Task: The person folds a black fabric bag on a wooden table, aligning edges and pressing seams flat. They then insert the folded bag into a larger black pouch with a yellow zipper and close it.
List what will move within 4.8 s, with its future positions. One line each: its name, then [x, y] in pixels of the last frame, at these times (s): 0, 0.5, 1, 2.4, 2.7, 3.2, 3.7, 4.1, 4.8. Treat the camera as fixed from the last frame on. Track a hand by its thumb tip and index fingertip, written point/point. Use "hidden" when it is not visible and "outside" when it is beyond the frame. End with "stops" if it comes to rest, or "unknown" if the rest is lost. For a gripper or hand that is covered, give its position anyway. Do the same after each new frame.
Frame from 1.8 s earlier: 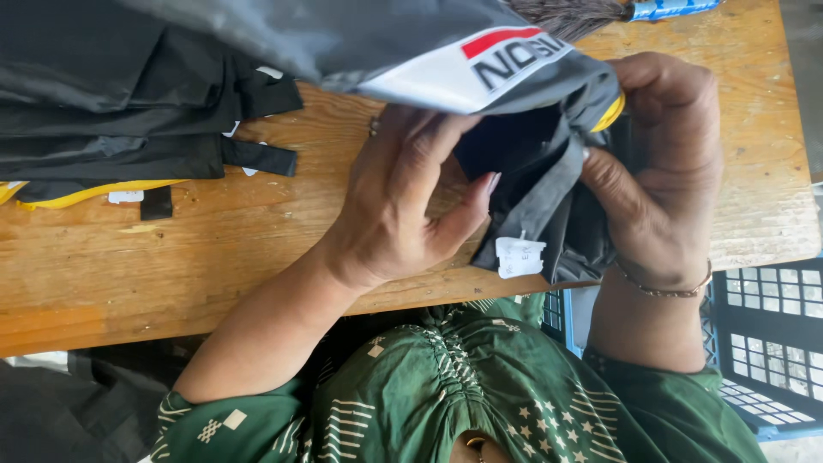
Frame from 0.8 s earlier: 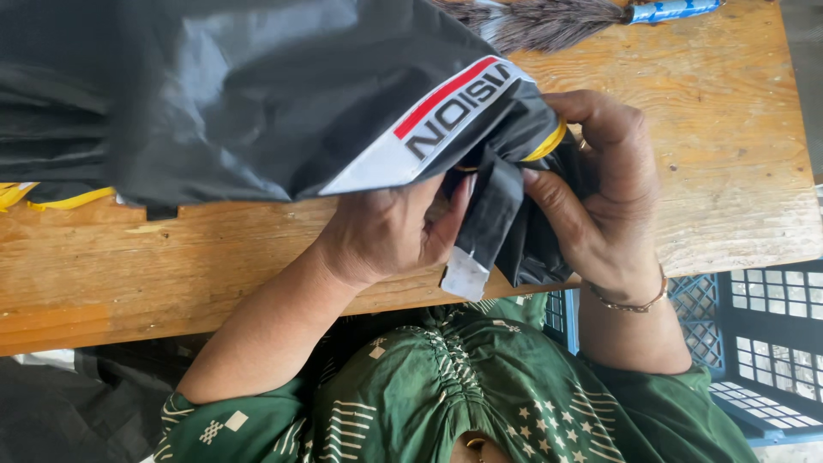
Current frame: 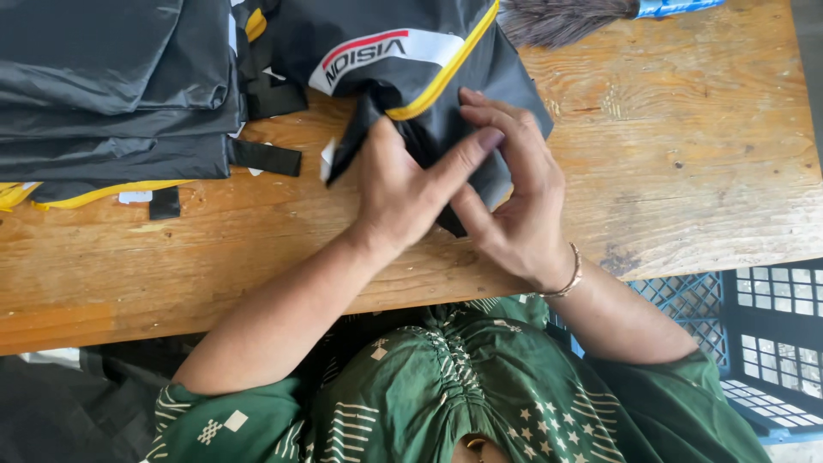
black pouch with yellow zipper and VISION label: [379, 32] [473, 3] outside [486, 0] [474, 5] [419, 15] [408, 22] [415, 32] [414, 29]
folded black fabric bag: [463, 135] [478, 133] [465, 132] [479, 153] [467, 174] [472, 229] [481, 232] [480, 247] [480, 203]
left hand: [490, 134]/[476, 108] [458, 91]/[448, 56] [440, 95]/[434, 40] [425, 134]/[417, 130] [421, 140]/[422, 146] [453, 186]/[447, 170] [460, 192]/[439, 112] [463, 208]/[453, 127] [451, 147]/[412, 141]
right hand: [457, 171]/[468, 113] [549, 25]/[519, 5] [528, 83]/[508, 45] [510, 127]/[517, 29] [530, 131]/[522, 43] [532, 140]/[509, 76] [528, 155]/[497, 83] [526, 160]/[496, 99] [515, 135]/[506, 28]

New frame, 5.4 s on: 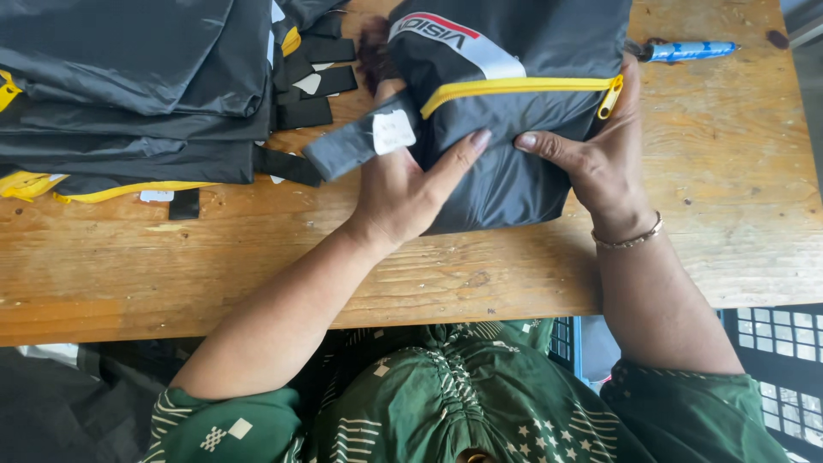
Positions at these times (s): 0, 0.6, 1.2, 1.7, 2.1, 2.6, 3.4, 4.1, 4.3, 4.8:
black pouch with yellow zipper and VISION label: [514, 32] [512, 47] [495, 50] [492, 44] [509, 43] [456, 26] [515, 33] [489, 31] [491, 32] [501, 46]
folded black fabric bag: [495, 167] [503, 203] [494, 205] [502, 180] [506, 168] [482, 147] [519, 179] [473, 173] [471, 172] [495, 180]
left hand: [482, 132]/[439, 87] [513, 150]/[467, 134] [501, 136]/[447, 120] [479, 124]/[415, 117] [483, 119]/[462, 77] [438, 84]/[414, 43] [497, 165]/[474, 95] [459, 129]/[437, 87] [459, 127]/[431, 74] [481, 142]/[430, 71]
right hand: [520, 138]/[586, 56] [542, 120]/[530, 98] [520, 129]/[517, 114] [608, 82]/[622, 48] [566, 97]/[569, 63] [523, 147]/[527, 106] [658, 80]/[617, 42] [585, 115]/[581, 132] [580, 116]/[578, 134] [564, 116]/[567, 87]

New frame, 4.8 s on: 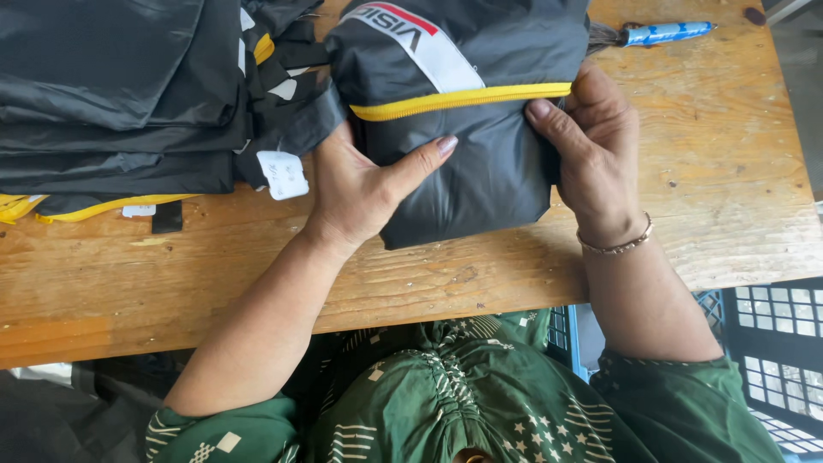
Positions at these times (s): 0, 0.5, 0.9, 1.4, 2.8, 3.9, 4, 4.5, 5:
black pouch with yellow zipper and VISION label: [463, 39] [494, 43] [476, 49] [461, 47] [459, 30] [480, 28] [481, 31] [480, 52] [463, 39]
folded black fabric bag: [469, 174] [491, 177] [490, 185] [472, 171] [467, 143] [470, 151] [471, 155] [481, 177] [470, 163]
left hand: [450, 136]/[393, 69] [465, 157]/[421, 84] [459, 138]/[444, 114] [445, 128]/[438, 83] [461, 156]/[392, 79] [471, 152]/[392, 57] [471, 151]/[406, 67] [469, 149]/[415, 74] [460, 146]/[404, 53]
right hand: [533, 106]/[535, 76] [557, 83]/[569, 71] [546, 78]/[547, 78] [538, 88]/[543, 75] [556, 103]/[575, 39] [543, 94]/[591, 28] [542, 93]/[584, 39] [549, 93]/[585, 73] [511, 110]/[570, 60]

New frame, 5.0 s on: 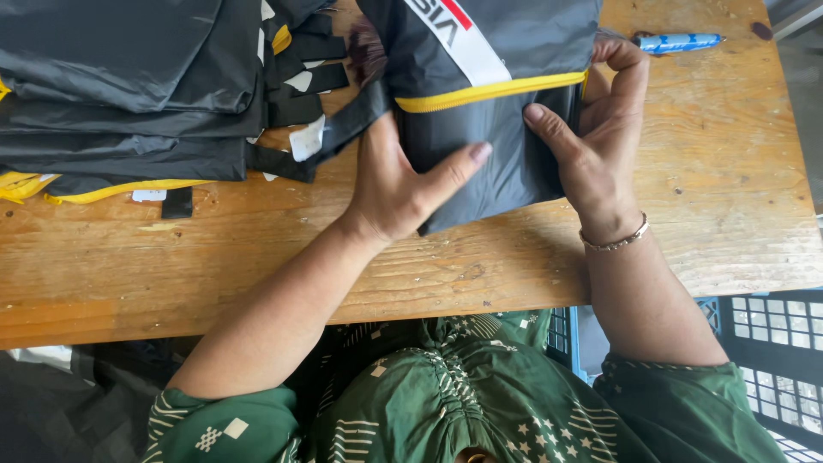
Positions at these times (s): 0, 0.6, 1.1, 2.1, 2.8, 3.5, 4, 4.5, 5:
black pouch with yellow zipper and VISION label: [489, 32] [478, 27] [479, 36] [482, 44] [452, 54] [448, 57] [461, 47] [506, 57] [513, 59]
folded black fabric bag: [489, 157] [489, 148] [488, 147] [475, 145] [465, 164] [481, 161] [485, 169] [448, 150] [453, 151]
left hand: [482, 137]/[430, 43] [444, 105]/[411, 53] [481, 155]/[468, 93] [473, 132]/[463, 91] [479, 161]/[427, 66] [480, 207]/[431, 106] [448, 131]/[427, 98] [471, 166]/[422, 59] [466, 163]/[442, 93]
right hand: [531, 106]/[591, 59] [563, 120]/[580, 67] [532, 123]/[554, 72] [521, 133]/[547, 65] [480, 216]/[492, 97] [525, 121]/[539, 71] [520, 132]/[526, 81] [526, 142]/[549, 72] [518, 134]/[521, 116]

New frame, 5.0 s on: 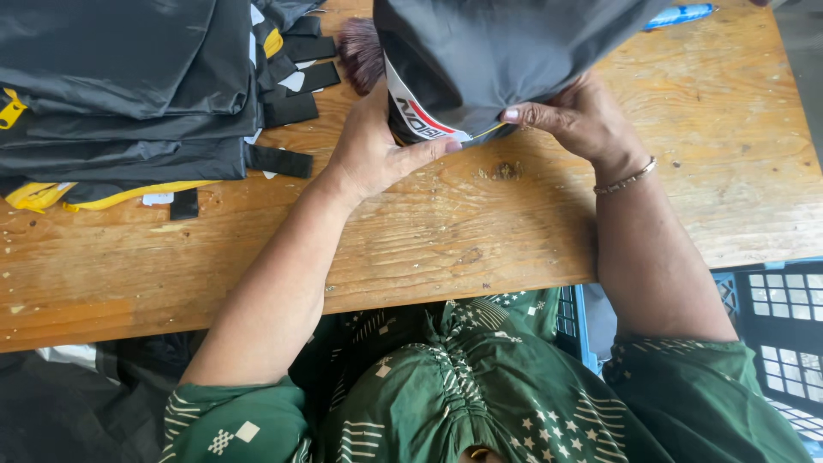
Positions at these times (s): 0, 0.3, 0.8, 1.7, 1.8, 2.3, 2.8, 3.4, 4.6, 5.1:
black pouch with yellow zipper and VISION label: [495, 45] [480, 41] [458, 16] [440, 53] [440, 55] [437, 72] [432, 71] [441, 69] [440, 77] [437, 67]
folded black fabric bag: [444, 140] [478, 148] [475, 117] [446, 162] [448, 163] [448, 174] [428, 170] [422, 169] [428, 174] [443, 162]
left hand: [455, 150]/[427, 84] [453, 136]/[404, 59] [423, 93]/[398, 45] [419, 105]/[380, 52] [435, 123]/[413, 77] [417, 142]/[414, 131] [365, 144]/[376, 145] [367, 135]/[376, 141] [403, 128]/[394, 130] [430, 144]/[358, 128]
right hand: [508, 119]/[509, 102] [527, 76]/[518, 60] [513, 129]/[516, 36] [469, 139]/[478, 92] [468, 145]/[470, 95] [465, 161]/[464, 117] [448, 165]/[437, 143] [420, 213]/[425, 155] [421, 200]/[422, 154] [479, 120]/[481, 108]

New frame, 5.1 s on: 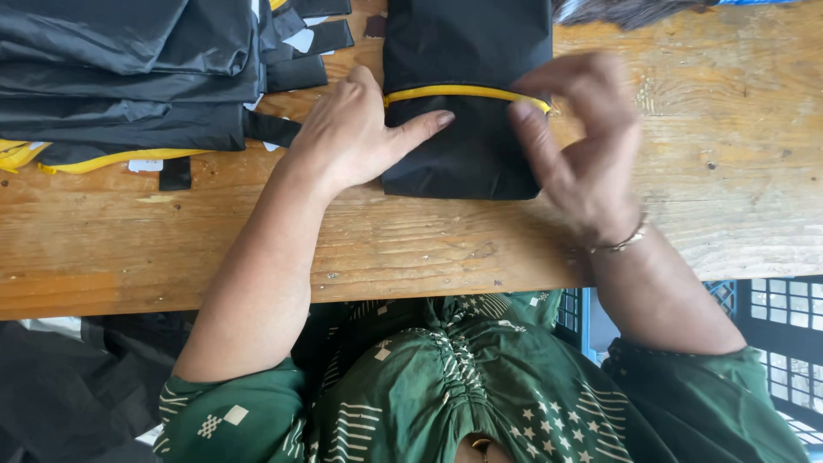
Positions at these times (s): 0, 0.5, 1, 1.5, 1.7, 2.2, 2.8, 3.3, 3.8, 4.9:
black pouch with yellow zipper and VISION label: [468, 39] [488, 24] [495, 23] [513, 22] [515, 15] [507, 15] [546, 14] [549, 18] [551, 19] [509, 33]
folded black fabric bag: [463, 148] [478, 134] [481, 126] [500, 147] [504, 141] [495, 139] [524, 135] [523, 139] [529, 142] [505, 141]
left hand: [453, 127]/[372, 102] [457, 153]/[422, 52] [470, 132]/[419, 20] [490, 115]/[464, 82] [487, 103]/[438, 31] [473, 92]/[436, 55] [485, 101]/[462, 87] [453, 89]/[432, 96] [475, 100]/[429, 112] [483, 99]/[440, 46]
right hand: [515, 108]/[518, 93] [530, 140]/[557, 35] [511, 146]/outside [526, 124]/[548, 54] [527, 116]/[550, 48] [525, 97]/[553, 57] [565, 86]/[577, 33] [572, 94]/[589, 40] [569, 88]/[582, 35] [543, 108]/[574, 30]

